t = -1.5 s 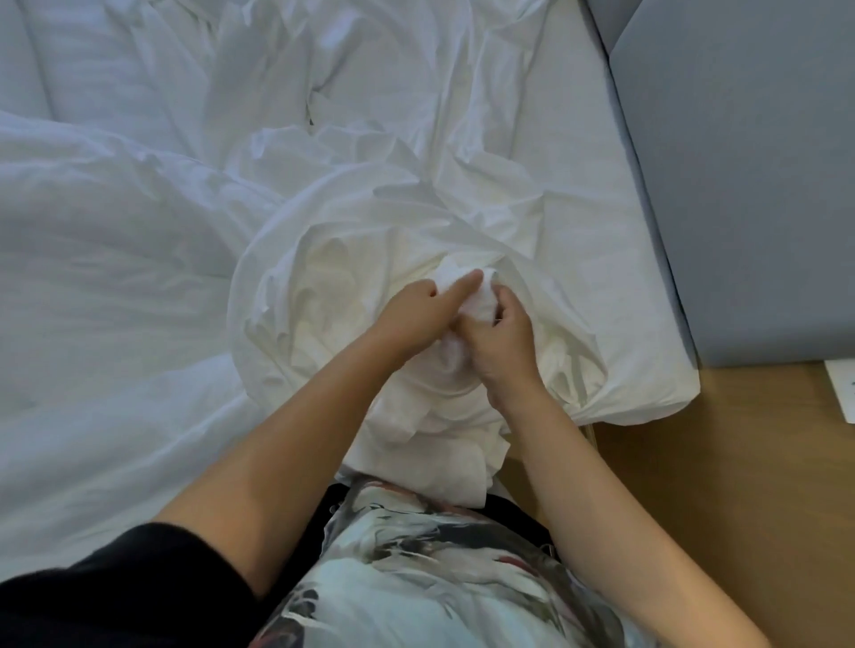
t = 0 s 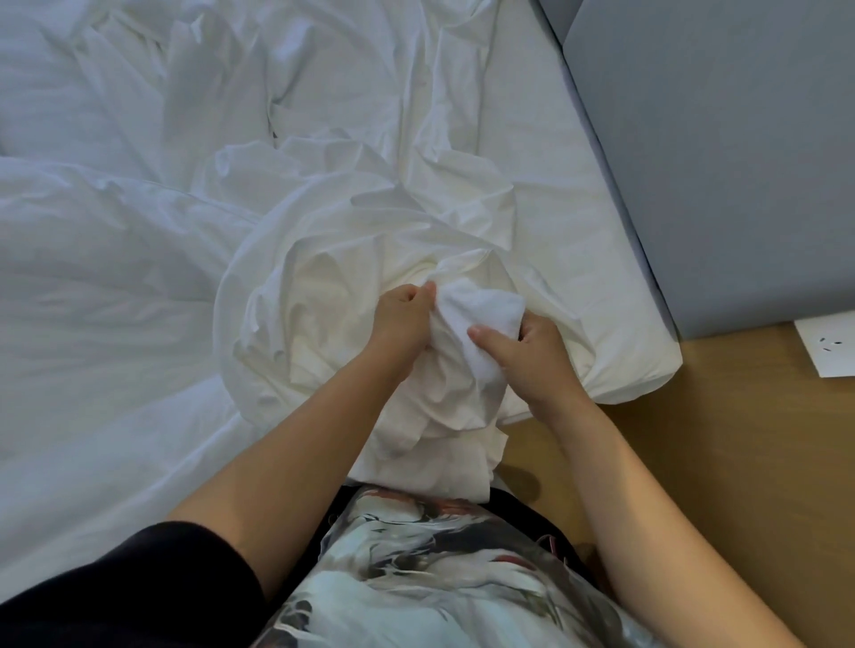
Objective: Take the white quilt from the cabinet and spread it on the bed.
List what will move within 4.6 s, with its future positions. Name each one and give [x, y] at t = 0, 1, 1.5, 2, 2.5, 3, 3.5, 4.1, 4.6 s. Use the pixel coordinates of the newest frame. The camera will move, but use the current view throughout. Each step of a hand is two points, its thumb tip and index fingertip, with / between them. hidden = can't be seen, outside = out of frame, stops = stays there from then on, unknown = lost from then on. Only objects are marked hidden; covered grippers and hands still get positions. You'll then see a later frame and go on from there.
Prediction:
white duvet cover: [381, 274] [372, 278] [391, 255] [594, 238] [595, 248] [587, 259] [598, 260] [576, 230] [558, 245]
white padded quilt: [107, 341] [88, 350] [121, 317] [496, 208] [386, 261] [388, 261] [437, 256] [328, 217] [343, 237]
left hand: [431, 277]/[442, 304] [455, 372]/[437, 308] [505, 330]/[461, 238] [687, 309]/[664, 230] [573, 308]/[511, 242] [527, 290]/[471, 276] [588, 301]/[546, 289] [475, 212]/[436, 188] [492, 256]/[450, 239]
right hand: [469, 323]/[469, 314] [441, 348]/[455, 338] [528, 256]/[507, 228] [737, 243]/[721, 239] [577, 269]/[592, 267] [640, 275]/[642, 285] [572, 309]/[585, 317] [667, 214]/[657, 208] [556, 270]/[573, 231]

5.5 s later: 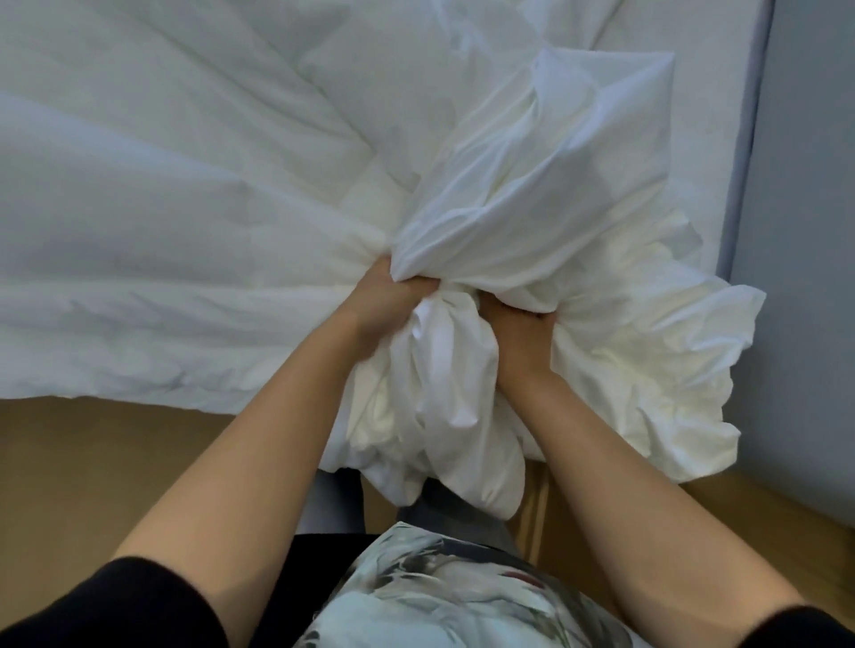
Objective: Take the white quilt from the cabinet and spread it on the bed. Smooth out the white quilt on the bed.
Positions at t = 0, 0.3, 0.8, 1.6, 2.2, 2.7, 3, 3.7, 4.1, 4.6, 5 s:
white duvet cover: [534, 261] [499, 252] [441, 246] [323, 226] [277, 205] [296, 262] [533, 190] stops
white padded quilt: [194, 200] [111, 175] [11, 144] outside outside outside stops
left hand: [442, 277]/[441, 257] [392, 218]/[330, 190] [311, 181]/[262, 148] [64, 154]/[61, 156] [81, 97]/[65, 109] [101, 251]/[89, 237] outside outside outside outside outside
right hand: [474, 301]/[482, 302] [499, 277]/[522, 303] [451, 319]/[474, 280] [372, 293]/[388, 248] [280, 251]/[327, 239] [228, 293]/[254, 274] [31, 431]/[61, 376] outside outside outside outside

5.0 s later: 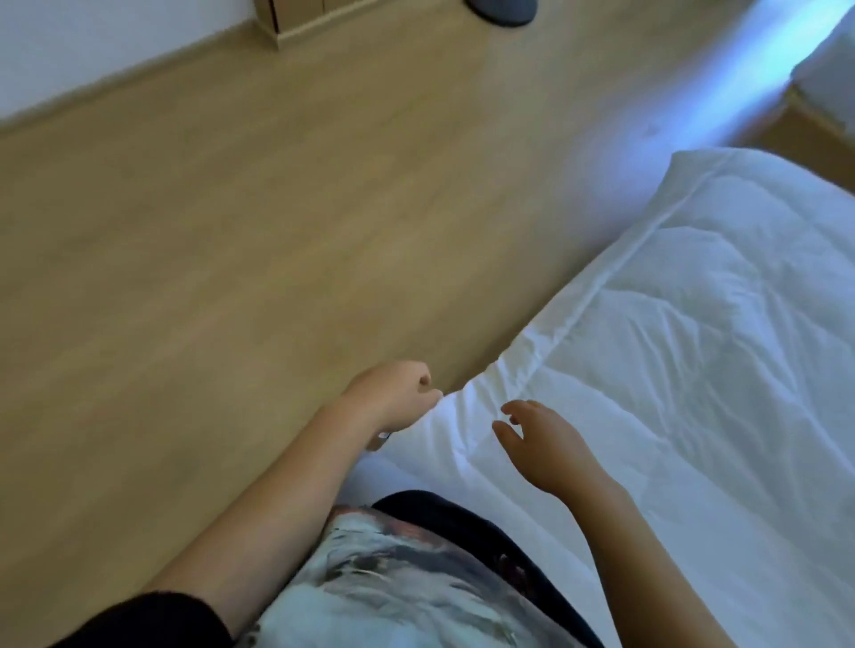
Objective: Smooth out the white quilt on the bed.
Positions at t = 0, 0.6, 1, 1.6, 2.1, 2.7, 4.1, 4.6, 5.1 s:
left hand: [435, 388]/[423, 392] [456, 106]/[446, 113] [648, 24]/[635, 33] outside/[748, 6] outside outside outside outside outside
right hand: [495, 416]/[500, 404] [540, 134]/[541, 145] [684, 82]/[682, 101] [832, 38]/[824, 55] outside outside outside outside outside

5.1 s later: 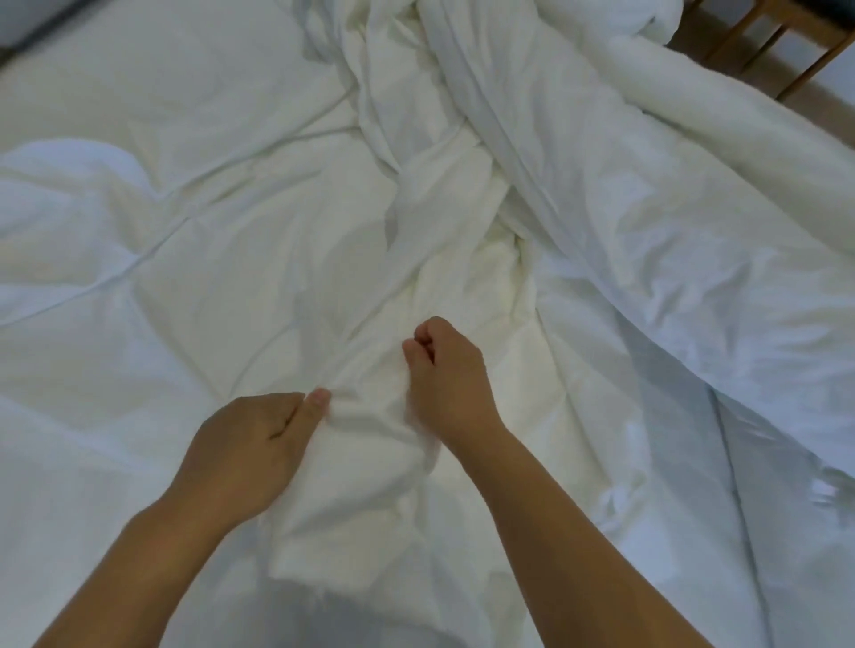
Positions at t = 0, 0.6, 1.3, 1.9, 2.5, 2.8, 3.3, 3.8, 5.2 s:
white duvet cover: [387, 294] [387, 266] [441, 271] [498, 319] [517, 327] [504, 333] [499, 306] [345, 120] [364, 181]
left hand: [337, 373]/[322, 424] [448, 366]/[458, 373] [529, 496]/[545, 448] [528, 452]/[509, 446] [515, 406]/[519, 412] [573, 454]/[569, 456] [462, 345]/[484, 358] [338, 190]/[306, 251] [385, 221]/[315, 164]
right hand: [409, 335]/[415, 354] [430, 306]/[445, 305] [479, 269]/[498, 249] [632, 327]/[617, 348] [672, 332]/[659, 351] [551, 399]/[563, 384] [549, 334]/[563, 393] [403, 203]/[447, 209] [328, 310]/[330, 341]

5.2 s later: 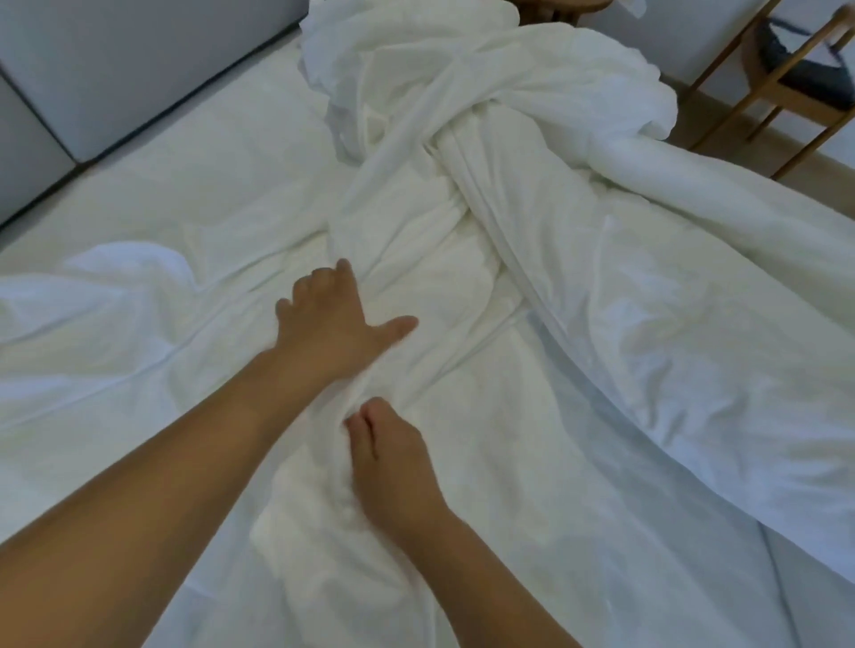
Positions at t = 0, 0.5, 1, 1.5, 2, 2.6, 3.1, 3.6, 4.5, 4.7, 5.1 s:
white duvet cover: [387, 287] [326, 310] [309, 327] [283, 370] [283, 377] [237, 384] [166, 354] [346, 330] [351, 304] [343, 352] [320, 295]
left hand: [406, 319]/[342, 264] [230, 254]/[233, 232] [230, 335]/[232, 334] [200, 326]/[196, 313] [118, 274]/[122, 284] [151, 400]/[163, 410] outside [430, 380]/[415, 391] [419, 359]/[408, 370] [363, 313]/[380, 338] [247, 291]/[256, 335]
right hand: [349, 410]/[350, 444] [396, 398]/[412, 403] [385, 335]/[375, 342] [428, 409]/[433, 406] [485, 432]/[476, 421] [337, 437]/[348, 407] [220, 323]/[181, 319] [419, 454]/[409, 481] [303, 526]/[344, 594] [443, 363]/[421, 397] [379, 277]/[321, 310]

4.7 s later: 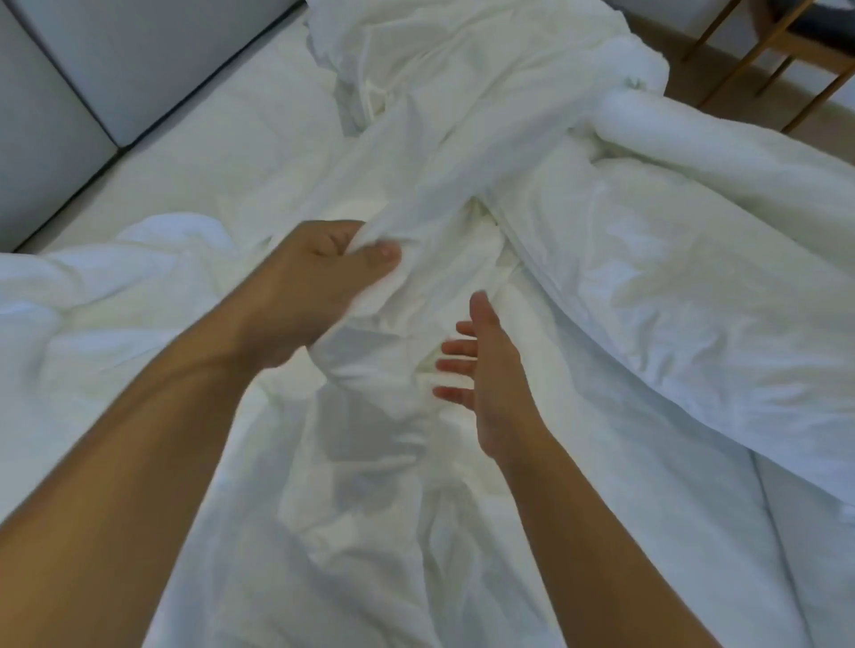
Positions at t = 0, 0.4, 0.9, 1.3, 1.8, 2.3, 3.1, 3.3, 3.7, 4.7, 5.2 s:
white duvet cover: [381, 274] [357, 235] [408, 238] [505, 256] [701, 276] outside outside outside outside outside outside
left hand: [395, 242]/[410, 260] [301, 232]/[307, 272] [402, 340]/[411, 305] [589, 518]/[558, 491] [796, 592]/[734, 567] outside/[846, 582] [831, 609]/outside outside outside unknown
right hand: [459, 286]/[441, 323] [404, 217]/[357, 250] [367, 426]/[373, 513] outside outside outside outside outside outside outside unknown

